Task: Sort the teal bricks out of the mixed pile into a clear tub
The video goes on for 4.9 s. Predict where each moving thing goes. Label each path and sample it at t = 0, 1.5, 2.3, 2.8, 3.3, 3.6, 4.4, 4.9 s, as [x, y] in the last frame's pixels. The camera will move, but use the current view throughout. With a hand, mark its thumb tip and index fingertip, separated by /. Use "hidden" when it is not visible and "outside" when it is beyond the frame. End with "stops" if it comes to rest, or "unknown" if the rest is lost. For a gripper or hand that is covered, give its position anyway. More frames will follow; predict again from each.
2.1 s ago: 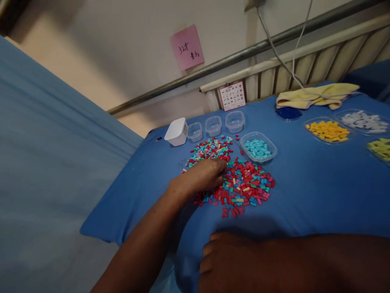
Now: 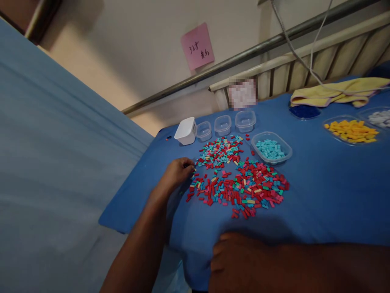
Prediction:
left hand: [193, 167]/[195, 167] [195, 172]/[195, 172] [194, 165]/[199, 162] [188, 165]/[193, 162] [197, 172]/[203, 171] [190, 164]/[195, 162] [201, 182]/[209, 185] [220, 167]/[221, 164]
right hand: outside/[221, 288] outside/[218, 292] outside/[219, 292] outside/[220, 291] outside outside outside outside/[222, 288]

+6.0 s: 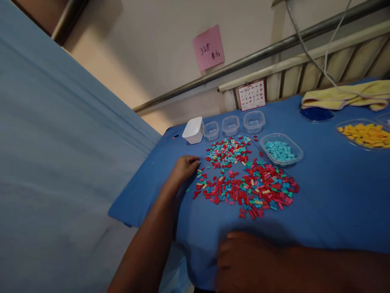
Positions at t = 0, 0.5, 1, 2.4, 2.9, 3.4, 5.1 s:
small bunch of teal bricks: hidden hidden [206, 156] [212, 151] [272, 136] hidden hidden
left hand: [198, 162]/[200, 161] [209, 156]/[212, 155] [205, 158]/[208, 155] [216, 154]/[212, 151] [270, 141]/[275, 136] [224, 149]/[227, 145] [276, 162]/[256, 146]
right hand: outside/[224, 289] outside/[223, 289] outside/[220, 290] [221, 292]/[221, 285] unknown

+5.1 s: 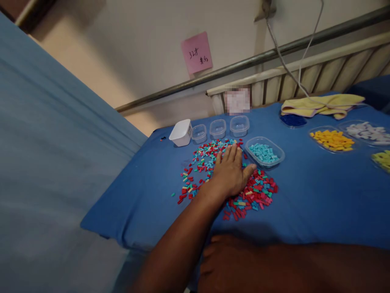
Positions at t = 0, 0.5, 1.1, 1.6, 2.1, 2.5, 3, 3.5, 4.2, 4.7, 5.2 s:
pile of mixed bricks: [228, 180] [227, 177] [236, 178] stops
small bunch of teal bricks: hidden hidden hidden hidden [228, 164] [246, 161] [262, 141] hidden hidden hidden hidden
left hand: [260, 165]/[242, 150] [271, 192]/[253, 166] [225, 162]/[230, 163] [224, 168]/[226, 169] [227, 166]/[230, 164] [242, 168]/[246, 171] [258, 145]/[264, 141] [218, 178]/[221, 181] [212, 193]/[211, 196] [219, 187]/[223, 187] [263, 149]/[266, 143]
right hand: outside outside outside/[210, 291] outside outside outside outside outside outside outside outside

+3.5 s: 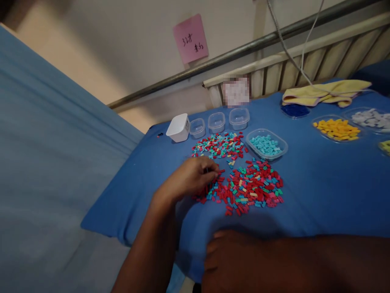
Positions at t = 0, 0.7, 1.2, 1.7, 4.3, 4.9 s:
left hand: [218, 174]/[221, 176] [212, 189]/[211, 192] [218, 183]/[222, 182] [264, 141]/[267, 135] [219, 206]/[223, 184] [258, 217]/[261, 188]
right hand: outside outside outside outside outside/[213, 292] outside/[220, 291]

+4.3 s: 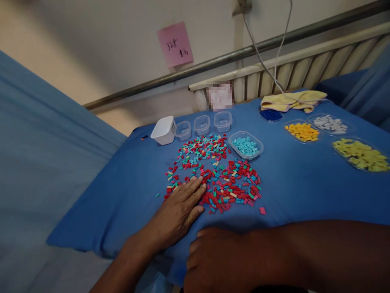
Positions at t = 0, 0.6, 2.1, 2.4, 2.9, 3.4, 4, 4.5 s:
pile of mixed bricks: [214, 173] [213, 174] [220, 180] stops
left hand: [203, 209]/[208, 187] [238, 215]/[242, 188] [197, 194]/[194, 178] [171, 170]/[176, 165] [176, 165]/[182, 164] unknown
right hand: outside outside outside outside outside/[205, 292] outside outside/[206, 290] outside/[202, 292]

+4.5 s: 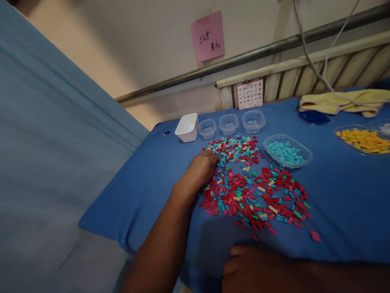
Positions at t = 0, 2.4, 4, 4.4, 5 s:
small bunch of teal bricks: hidden [210, 156] [227, 155] [271, 136] hidden
left hand: [216, 162]/[220, 167] [208, 160]/[211, 162] [226, 159]/[228, 162] [270, 139]/[275, 136] [218, 170]/[226, 171]

